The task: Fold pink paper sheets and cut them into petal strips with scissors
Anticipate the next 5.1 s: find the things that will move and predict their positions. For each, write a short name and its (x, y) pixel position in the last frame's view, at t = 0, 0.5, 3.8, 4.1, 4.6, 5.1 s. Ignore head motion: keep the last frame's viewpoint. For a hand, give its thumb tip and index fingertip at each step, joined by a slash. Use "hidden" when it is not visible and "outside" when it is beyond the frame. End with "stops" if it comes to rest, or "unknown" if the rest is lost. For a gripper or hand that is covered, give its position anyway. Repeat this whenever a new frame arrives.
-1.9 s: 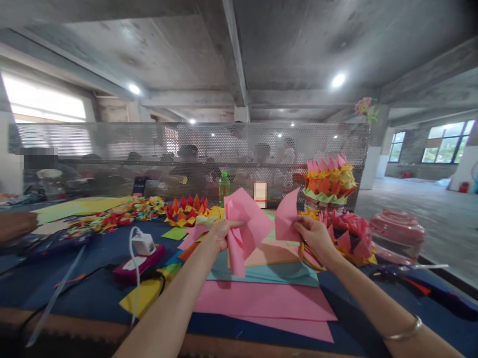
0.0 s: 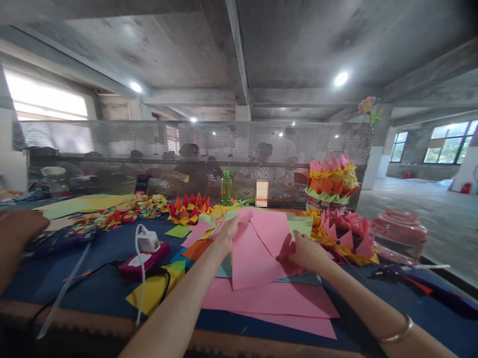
pink paper sheet: (258, 253) (257, 243) (265, 209) (269, 213) (268, 234) (267, 234)
left hand: (247, 222)/(249, 223) (234, 215)/(230, 210) (262, 231)/(258, 224) (257, 232)/(255, 222) (256, 238)/(254, 232) (256, 236)/(255, 231)
right hand: (279, 258)/(292, 239) (283, 235)/(286, 239) (294, 224)/(295, 217) (290, 233)/(292, 226) (289, 240)/(286, 233) (289, 242)/(288, 241)

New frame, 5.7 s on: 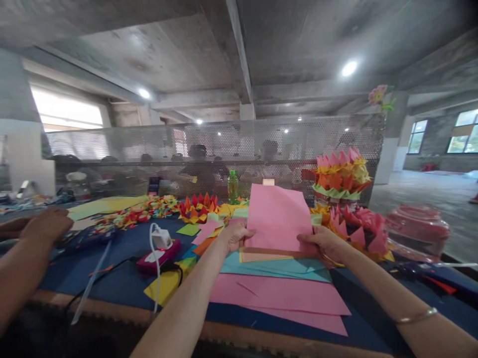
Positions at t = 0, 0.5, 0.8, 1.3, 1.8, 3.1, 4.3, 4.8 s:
pink paper sheet: (279, 218) (279, 219) (278, 219) (278, 217) (278, 216) (278, 218) (274, 234) (277, 238)
left hand: (262, 234)/(261, 230) (263, 230)/(261, 229) (262, 231)/(261, 230) (261, 232)/(260, 227) (260, 233)/(258, 228) (275, 249)/(288, 233) (264, 252)/(274, 253) (259, 243)/(262, 249)
right hand: (298, 237)/(298, 235) (297, 238)/(295, 234) (296, 238)/(295, 234) (297, 238)/(294, 232) (299, 229)/(296, 231) (298, 234)/(299, 236) (301, 250)/(294, 256) (297, 242)/(302, 251)

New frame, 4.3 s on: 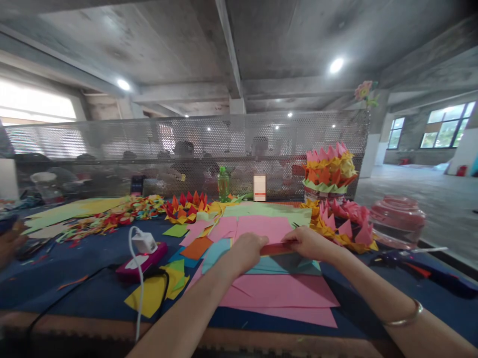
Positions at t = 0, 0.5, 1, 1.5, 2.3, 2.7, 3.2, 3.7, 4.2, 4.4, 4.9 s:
left hand: (255, 250)/(265, 250) (250, 242)/(254, 247) (252, 242)/(255, 247) (253, 241)/(255, 246) (250, 244)/(253, 250) (253, 242)/(251, 249) (252, 241)/(248, 246) stops
right hand: (292, 246)/(286, 252) (288, 238)/(293, 247) (287, 238)/(293, 247) (288, 242)/(284, 246) (290, 246)/(287, 251) (287, 240)/(291, 248) (284, 241)/(284, 241) (284, 237)/(283, 239) (287, 238)/(290, 241) (286, 239)/(292, 243) (287, 242)/(286, 241)

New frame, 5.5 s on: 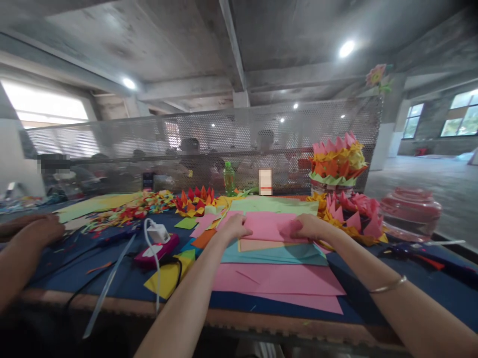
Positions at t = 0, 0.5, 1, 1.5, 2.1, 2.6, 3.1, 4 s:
left hand: (249, 233)/(244, 230) (250, 236)/(244, 230) (250, 234)/(253, 215) (288, 252)/(284, 252) (286, 248)/(277, 252) (256, 243)/(249, 246) (251, 241)/(244, 249) (252, 236)/(243, 242)
right hand: (294, 235)/(296, 235) (293, 236)/(298, 234) (293, 235)/(294, 228) (293, 235)/(289, 215) (286, 242)/(288, 231) (301, 243)/(301, 230) (309, 245)/(307, 238) (286, 230)/(289, 218)

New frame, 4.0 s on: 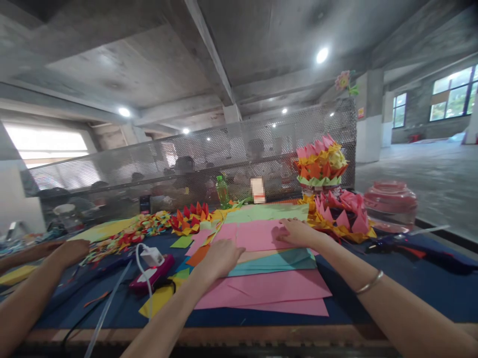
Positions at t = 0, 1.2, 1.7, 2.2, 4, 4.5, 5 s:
pink paper sheet: (261, 236) (261, 226) (255, 212) (248, 213) (242, 206) (248, 201) (254, 197)
second pink paper piece: hidden hidden hidden (256, 232) (262, 257) (262, 239) (267, 225)
yellow-handled scissors: hidden (311, 245) (309, 244) hidden hidden (307, 243) (307, 235)
left hand: (243, 248)/(236, 255) (234, 214)/(238, 224) (233, 220)/(248, 234) (238, 221)/(247, 221) (233, 211)/(240, 210) unknown
right hand: (278, 237)/(280, 224) (280, 219)/(283, 223) (278, 211)/(277, 211) (276, 214)/(273, 216) (276, 241)/(283, 235) (274, 217)/(282, 219) (285, 205)/(295, 207)

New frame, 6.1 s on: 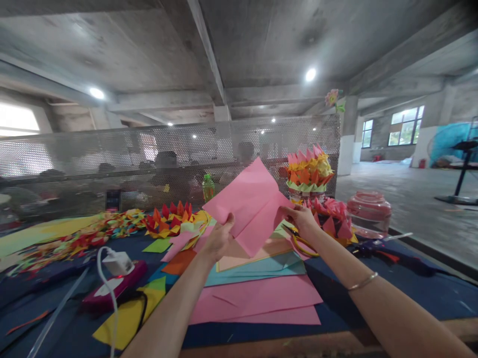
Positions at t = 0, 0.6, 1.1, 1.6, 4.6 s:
second pink paper piece: (260, 231) (261, 232) (260, 233) (261, 233) (253, 265)
yellow-handled scissors: (296, 240) (298, 240) (298, 240) (299, 240) (281, 222)
right hand: (280, 208)/(291, 212) (280, 208)/(290, 211) (279, 209)/(288, 211) (280, 208)/(287, 211) (268, 216)/(277, 211)

